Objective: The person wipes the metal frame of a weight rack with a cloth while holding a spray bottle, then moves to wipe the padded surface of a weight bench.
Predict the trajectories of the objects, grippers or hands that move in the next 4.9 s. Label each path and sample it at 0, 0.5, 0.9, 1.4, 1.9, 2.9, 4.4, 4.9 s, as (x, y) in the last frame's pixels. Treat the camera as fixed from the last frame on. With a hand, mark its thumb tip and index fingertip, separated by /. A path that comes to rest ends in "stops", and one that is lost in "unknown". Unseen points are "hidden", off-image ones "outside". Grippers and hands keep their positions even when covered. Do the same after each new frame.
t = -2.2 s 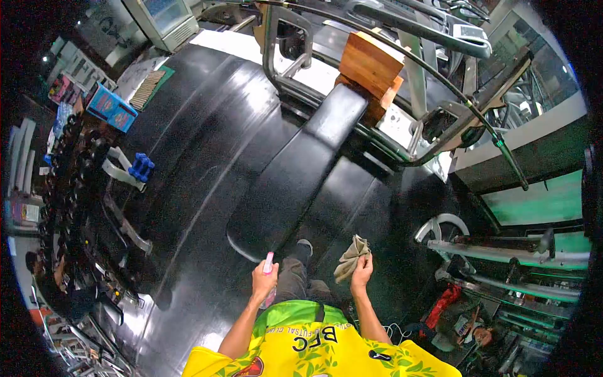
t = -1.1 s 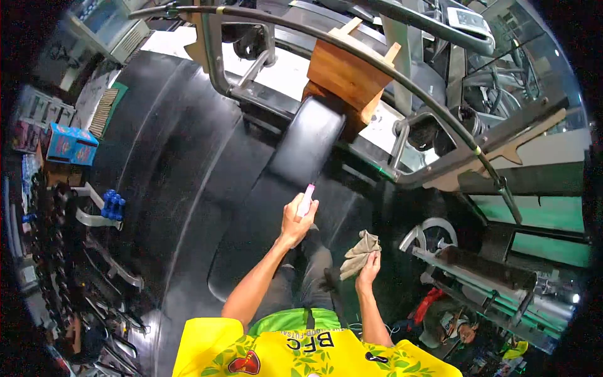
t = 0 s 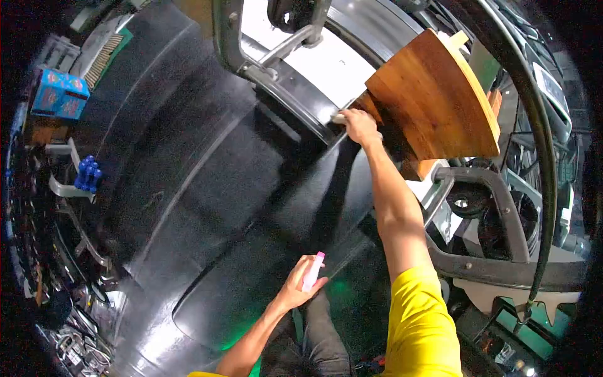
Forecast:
pink and white spray bottle: (313, 272) (318, 273) (305, 272) (293, 276) (306, 281) (308, 283) (322, 302) (323, 301)
beige cleaning cloth: (339, 118) (396, 145) (347, 124) (368, 128) (383, 156) (385, 172) (389, 181) (324, 156)
left hand: (326, 281)/(322, 262) (330, 280)/(331, 260) (318, 280)/(320, 257) (311, 288)/(308, 264) (323, 291)/(320, 267) (323, 290)/(322, 273) (337, 310)/(337, 290) (338, 306)/(336, 288)
right hand: (350, 119)/(343, 113) (399, 155)/(401, 146) (361, 131)/(351, 123) (373, 135)/(371, 125) (393, 170)/(386, 158) (394, 187)/(388, 175) (391, 189)/(392, 183) (319, 159)/(312, 153)

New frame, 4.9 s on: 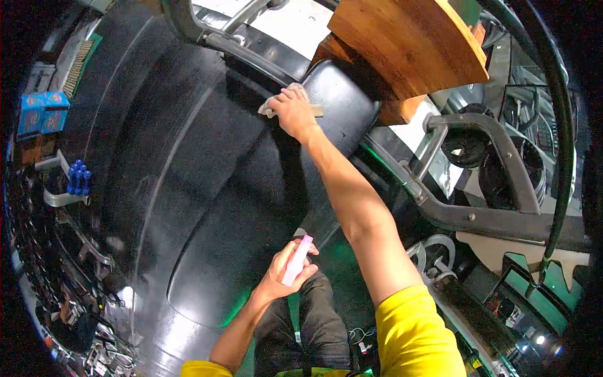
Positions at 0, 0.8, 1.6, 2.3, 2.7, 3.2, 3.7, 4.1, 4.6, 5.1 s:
pink and white spray bottle: (297, 261) (282, 257) (268, 268) (275, 268) (277, 272) (275, 273) (258, 275) (262, 277) (259, 274) (248, 275)
beige cleaning cloth: (287, 102) (334, 101) (256, 141) (322, 108) (342, 114) (325, 145) (339, 170) (362, 147) (339, 182) (299, 105)
left hand: (315, 267)/(311, 245) (302, 262)/(298, 246) (288, 273)/(283, 259) (294, 273)/(290, 258) (296, 277)/(291, 262) (293, 279)/(289, 263) (278, 281)/(274, 266) (280, 284)/(277, 268) (277, 280)/(272, 265) (267, 280)/(262, 264)
right hand: (282, 106)/(275, 101) (336, 103)/(334, 94) (259, 145)/(254, 146) (332, 120)/(322, 110) (348, 125)/(339, 115) (331, 161)/(319, 149) (337, 182)/(342, 170) (362, 146)/(362, 137) (350, 179)/(353, 167) (298, 118)/(291, 107)

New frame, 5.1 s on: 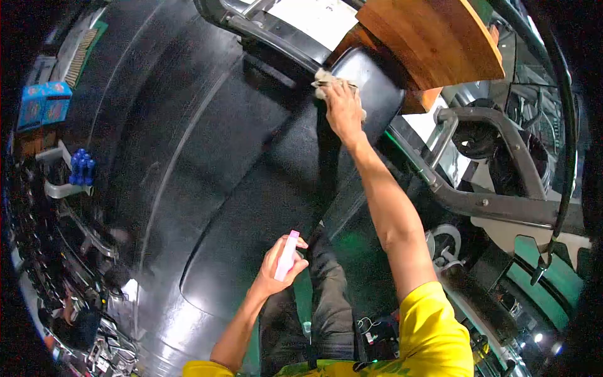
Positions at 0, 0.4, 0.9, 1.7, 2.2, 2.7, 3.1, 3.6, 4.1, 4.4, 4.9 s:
pink and white spray bottle: (286, 255) (287, 253) (285, 256) (299, 271) (299, 275) (304, 282) (298, 291) (301, 295) (286, 296) (273, 298) (260, 297)
beige cleaning cloth: (332, 88) (275, 144) (273, 149) (341, 115) (335, 126) (328, 174) (371, 136) (359, 176) (342, 191) (350, 174) (312, 105)
left hand: (306, 260)/(302, 243) (307, 258)/(303, 242) (307, 260)/(301, 244) (321, 280)/(313, 254) (321, 285)/(312, 260) (321, 290)/(318, 267) (317, 304)/(307, 274) (316, 296)/(312, 279) (302, 294)/(297, 285) (289, 294)/(284, 290) (274, 292)/(270, 287)
right hand: (330, 99)/(324, 88) (256, 157)/(255, 159) (285, 150)/(280, 145) (345, 132)/(335, 119) (341, 147)/(330, 138) (342, 188)/(329, 174) (368, 154)/(370, 142) (363, 177)/(364, 167) (348, 191)/(350, 181) (346, 185)/(352, 174) (317, 126)/(315, 113)

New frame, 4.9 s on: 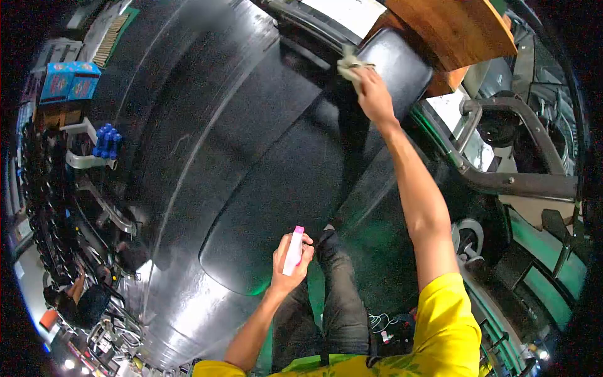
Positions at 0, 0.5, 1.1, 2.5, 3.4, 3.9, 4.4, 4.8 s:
pink and white spray bottle: (293, 251) (277, 243) (278, 246) (308, 263) (309, 270) (301, 268) (273, 277) (268, 276)
beige cleaning cloth: (352, 68) (279, 146) (279, 145) (337, 172) (386, 142) (375, 181) (303, 119) (249, 176)
left hand: (309, 246)/(306, 240) (295, 239)/(290, 232) (295, 242)/(291, 235) (325, 262)/(321, 252) (326, 267)/(322, 257) (318, 267)/(314, 257) (289, 275)/(284, 266) (284, 274)/(278, 265)
right hand: (357, 87)/(355, 75) (265, 154)/(265, 153) (290, 149)/(280, 145) (353, 180)/(342, 177) (381, 149)/(384, 140) (374, 185)/(380, 176) (300, 127)/(294, 120) (242, 181)/(241, 177)

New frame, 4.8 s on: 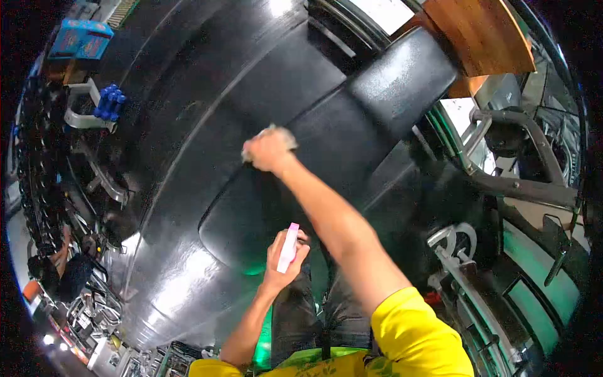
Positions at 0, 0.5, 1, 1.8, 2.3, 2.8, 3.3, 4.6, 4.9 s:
pink and white spray bottle: (287, 248) (289, 250) (290, 251) (302, 252) (308, 251) (305, 253) (304, 258) (302, 250) (301, 249)
beige cleaning cloth: (271, 140) (335, 91) (343, 103) (304, 148) (322, 142) (335, 156) (354, 174) (367, 184) (424, 96)
left hand: (306, 246)/(301, 236) (306, 249)/(302, 239) (308, 250)/(305, 240) (320, 251)/(317, 242) (325, 251)/(323, 242) (323, 254)/(321, 244) (321, 258)/(319, 247) (318, 253)/(315, 247) (318, 251)/(315, 246)
right hand: (264, 145)/(262, 141) (331, 107)/(323, 98) (343, 125)/(332, 115) (306, 169)/(301, 158) (324, 164)/(319, 155) (344, 176)/(335, 167) (363, 195)/(353, 188) (366, 190)/(373, 177) (412, 114)/(418, 101)

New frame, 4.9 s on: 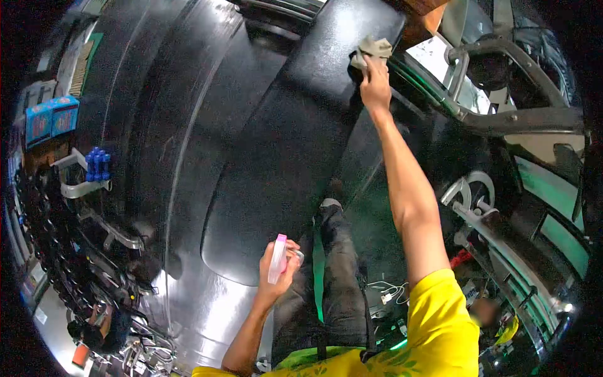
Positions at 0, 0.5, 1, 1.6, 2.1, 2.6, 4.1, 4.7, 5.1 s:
pink and white spray bottle: (278, 258) (281, 251) (296, 248) (272, 263) (233, 277) (215, 306) (205, 336) (204, 331) (226, 321)
beige cleaning cloth: (371, 54) (340, 46) (309, 38) (289, 76) (245, 130) (218, 184) (281, 272) (257, 282) (311, 226)
left hand: (296, 256)/(292, 252) (303, 245)/(296, 240) (317, 241)/(311, 236) (293, 258)/(284, 250) (251, 283)/(242, 260) (230, 312)/(223, 292) (208, 338)/(209, 326) (213, 331)/(209, 323) (237, 320)/(231, 314)
right hand: (365, 77)/(366, 61) (353, 76)/(341, 66) (338, 60)/(322, 53) (306, 101)/(291, 95) (229, 149)/(232, 144) (208, 207)/(209, 203) (290, 280)/(284, 274) (269, 272)/(262, 269) (308, 229)/(312, 219)

